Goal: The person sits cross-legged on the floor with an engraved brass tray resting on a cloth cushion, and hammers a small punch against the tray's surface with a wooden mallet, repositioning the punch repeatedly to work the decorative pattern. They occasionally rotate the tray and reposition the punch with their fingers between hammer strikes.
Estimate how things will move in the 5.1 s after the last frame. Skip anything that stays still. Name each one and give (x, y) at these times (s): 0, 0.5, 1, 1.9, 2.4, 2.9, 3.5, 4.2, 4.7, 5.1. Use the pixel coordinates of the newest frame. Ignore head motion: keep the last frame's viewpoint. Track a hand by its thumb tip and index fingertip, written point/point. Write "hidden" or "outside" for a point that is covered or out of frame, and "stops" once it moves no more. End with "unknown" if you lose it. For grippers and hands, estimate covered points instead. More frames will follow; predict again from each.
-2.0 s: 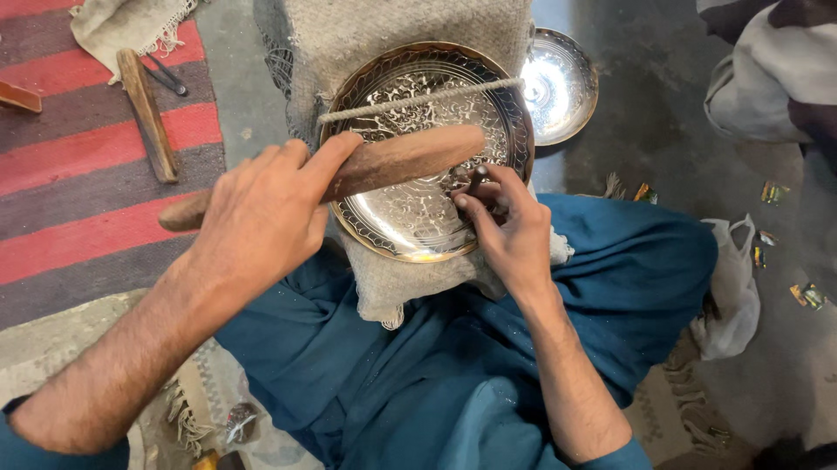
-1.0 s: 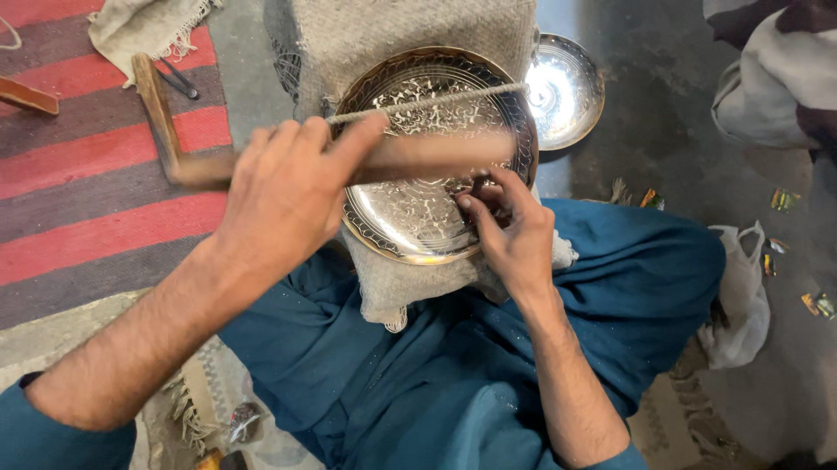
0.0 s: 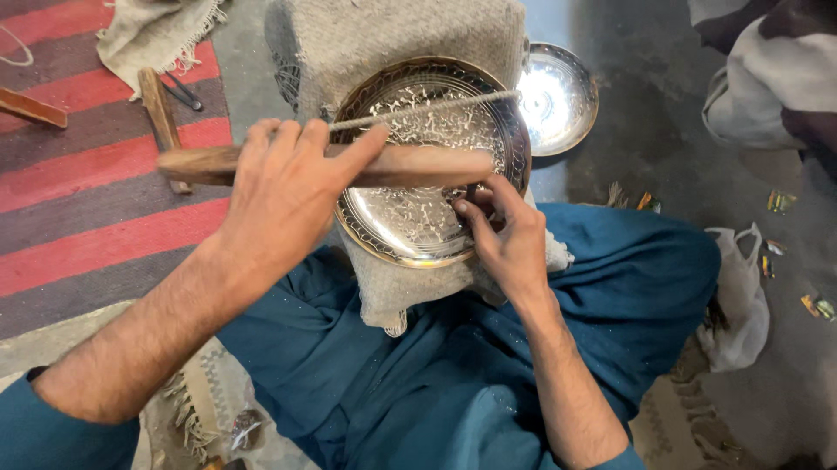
wooden stick mallet: (327, 166) (323, 162) (370, 144) (345, 252) (287, 315) (330, 273) (357, 210) (369, 195) (355, 190) (356, 182)
small dark metal punch: (471, 195) (480, 192) (487, 194) (565, 194) (506, 194) (478, 193) (480, 194) stops
left hand: (324, 170)/(382, 120) (318, 172)/(370, 119) (348, 179)/(388, 103) (338, 288)/(350, 226) (317, 327)/(299, 301) (356, 302)/(337, 275) (345, 242)/(366, 166) (357, 217)/(401, 145) (349, 205)/(396, 143) (349, 192)/(396, 135)
right hand: (461, 204)/(471, 182) (471, 205)/(485, 177) (474, 204)/(490, 183) (553, 192)/(571, 180) (493, 203)/(504, 180) (470, 207)/(477, 177) (471, 206)/(484, 175) (473, 205)/(490, 175) stops

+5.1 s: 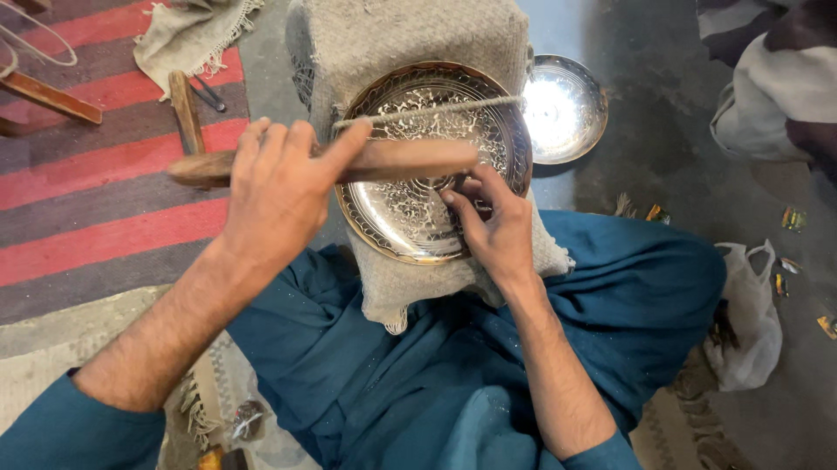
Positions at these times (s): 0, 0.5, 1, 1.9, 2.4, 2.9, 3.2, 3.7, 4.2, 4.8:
wooden stick mallet: (324, 163) (343, 146) (328, 154) (366, 151) (372, 125) (362, 126) (370, 130) (350, 124) (384, 113) (386, 116)
small dark metal punch: (456, 184) (461, 182) (462, 179) (477, 163) (478, 166) (478, 165) (477, 165) (478, 166) (479, 164) (490, 160)
left hand: (319, 174)/(361, 118) (330, 177)/(362, 112) (333, 163)/(380, 99) (351, 182)/(375, 118) (364, 155)/(397, 80) (349, 142)/(399, 84) (352, 151)/(394, 83) (353, 136)/(400, 81) (357, 143)/(401, 79) (363, 148)/(404, 67)
right hand: (448, 197)/(460, 172) (456, 193)/(465, 161) (455, 185)/(468, 155) (468, 173)/(483, 147) (465, 175)/(485, 150) (466, 174)/(484, 148) (466, 174)/(484, 148) (468, 174)/(483, 148) (471, 174)/(487, 146) (479, 170)/(498, 146)

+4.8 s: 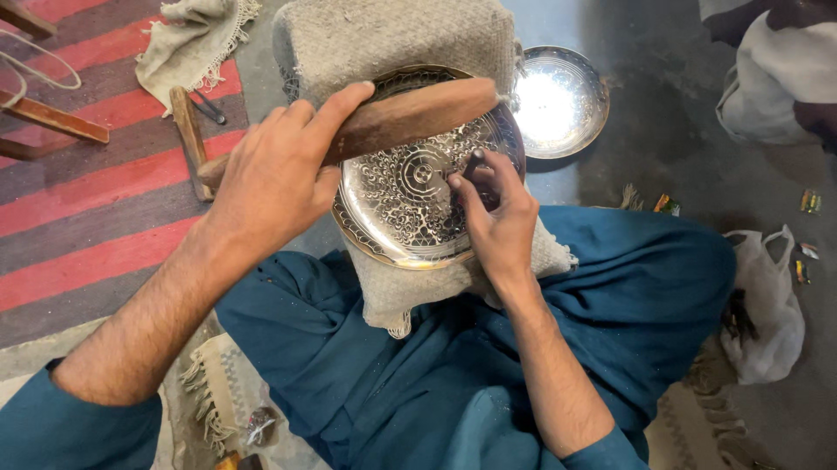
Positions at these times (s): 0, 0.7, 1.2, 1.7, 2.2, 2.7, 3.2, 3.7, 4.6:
wooden stick mallet: (348, 134) (301, 147) (239, 303) (233, 289) (235, 266) (236, 279) (272, 239) (312, 184) (341, 132)
small dark metal punch: (468, 168) (498, 162) (517, 161) (535, 160) (552, 159) (476, 169) (447, 180) stops
left hand: (328, 168)/(360, 83) (291, 166)/(319, 104) (263, 300)/(243, 298) (256, 287)/(240, 283) (253, 269)/(237, 263) (259, 281)/(249, 273) (289, 256)/(276, 197) (305, 212)/(331, 151) (322, 161)/(362, 95)
right hand: (458, 180)/(475, 154) (483, 167)/(497, 153) (464, 184)/(452, 153) (468, 135)/(460, 126) (544, 164)/(547, 161) (462, 179)/(473, 159) (437, 192)/(451, 169) stops

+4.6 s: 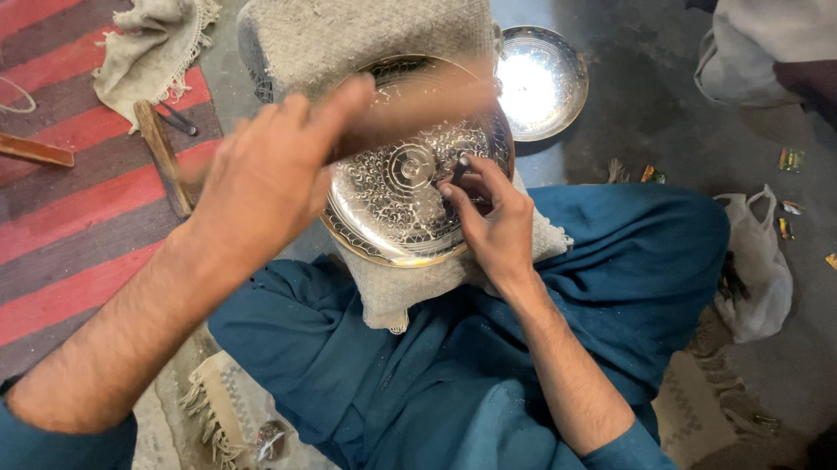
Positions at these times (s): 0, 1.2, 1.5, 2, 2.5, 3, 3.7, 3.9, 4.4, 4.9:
wooden stick mallet: (339, 132) (310, 154) (327, 147) (336, 146) (306, 157) (321, 142) (309, 189) (317, 187) (296, 188) (321, 173)
small dark metal punch: (458, 174) (456, 175) (457, 171) (456, 173) (457, 175) (453, 176) (440, 190) stops
left hand: (320, 165)/(358, 89) (308, 159)/(360, 112) (315, 171)/(355, 107) (315, 171)/(352, 104) (312, 154)/(358, 108) (307, 164)/(351, 98) (298, 221)/(311, 153) (308, 225)/(319, 154) (299, 193)/(341, 144) (306, 202)/(335, 130)
right hand: (447, 187)/(458, 160) (446, 183)/(461, 160) (447, 183)/(466, 153) (447, 185)/(462, 154) (446, 187)/(460, 159) (444, 189)/(461, 157) (434, 204)/(440, 173) stops

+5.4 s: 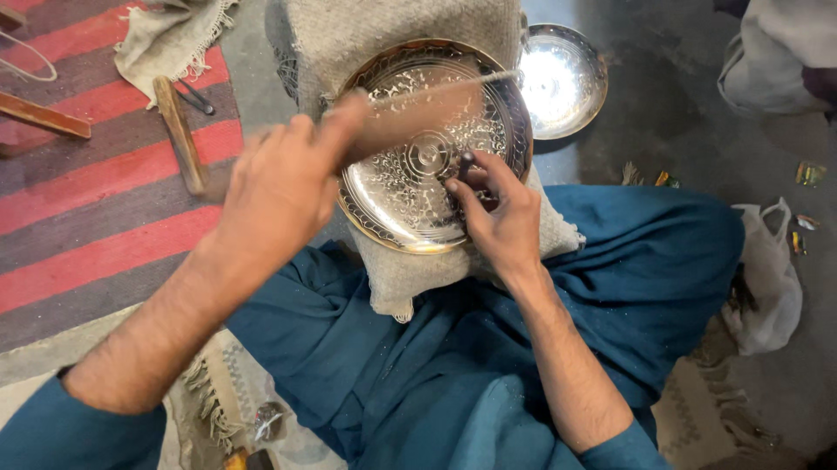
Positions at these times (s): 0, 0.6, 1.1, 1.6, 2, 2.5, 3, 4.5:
wooden stick mallet: (343, 141) (345, 141) (325, 160) (332, 159) (352, 153) (328, 143) (344, 164) (370, 264)
small dark metal punch: (462, 171) (463, 171) (465, 175) (469, 172) (474, 170) (471, 175) (531, 151) (454, 176)
left hand: (323, 176)/(355, 98) (330, 180)/(352, 103) (318, 163)/(367, 112) (323, 171)/(369, 111) (341, 182)/(371, 106) (336, 148)/(393, 102) (334, 208)/(334, 130) (384, 293)/(346, 237)
right hand: (453, 182)/(469, 151) (456, 184)/(470, 154) (459, 186)/(472, 156) (462, 185)/(475, 151) (466, 184)/(478, 155) (463, 182)/(474, 165) (519, 155)/(528, 137) (462, 197)/(435, 168)

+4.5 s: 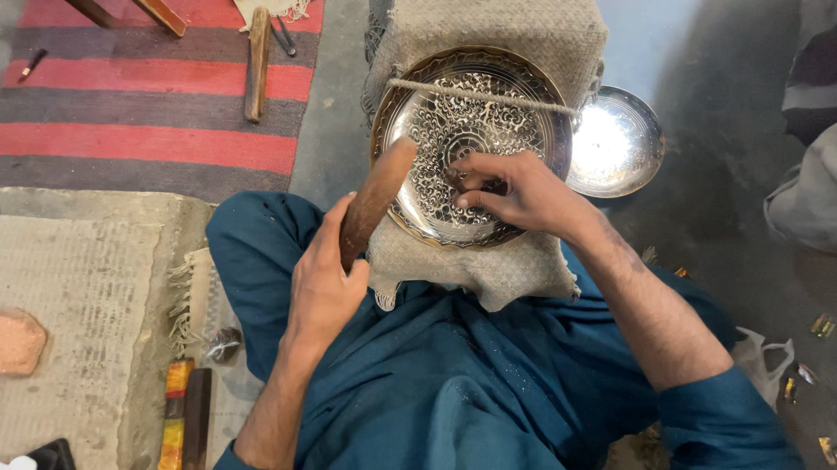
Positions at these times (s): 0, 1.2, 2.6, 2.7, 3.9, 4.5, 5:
wooden stick mallet: (357, 227) (364, 222) (347, 225) (357, 216) (340, 215) (339, 229) (311, 240)
small dark metal punch: (462, 181) (461, 179) (455, 179) (456, 179) (452, 177) (457, 169) (503, 148)
left hand: (359, 258)/(346, 193) (359, 242)/(359, 179) (354, 236)/(350, 173) (352, 235)/(349, 172) (355, 239)/(326, 174) (340, 252)/(335, 194) (332, 257)/(315, 228)
right hand: (462, 203)/(448, 168) (462, 202)/(452, 173) (463, 199)/(450, 169) (462, 199)/(449, 169) (457, 195)/(446, 162) (460, 183)/(447, 158) (492, 163)/(498, 126)

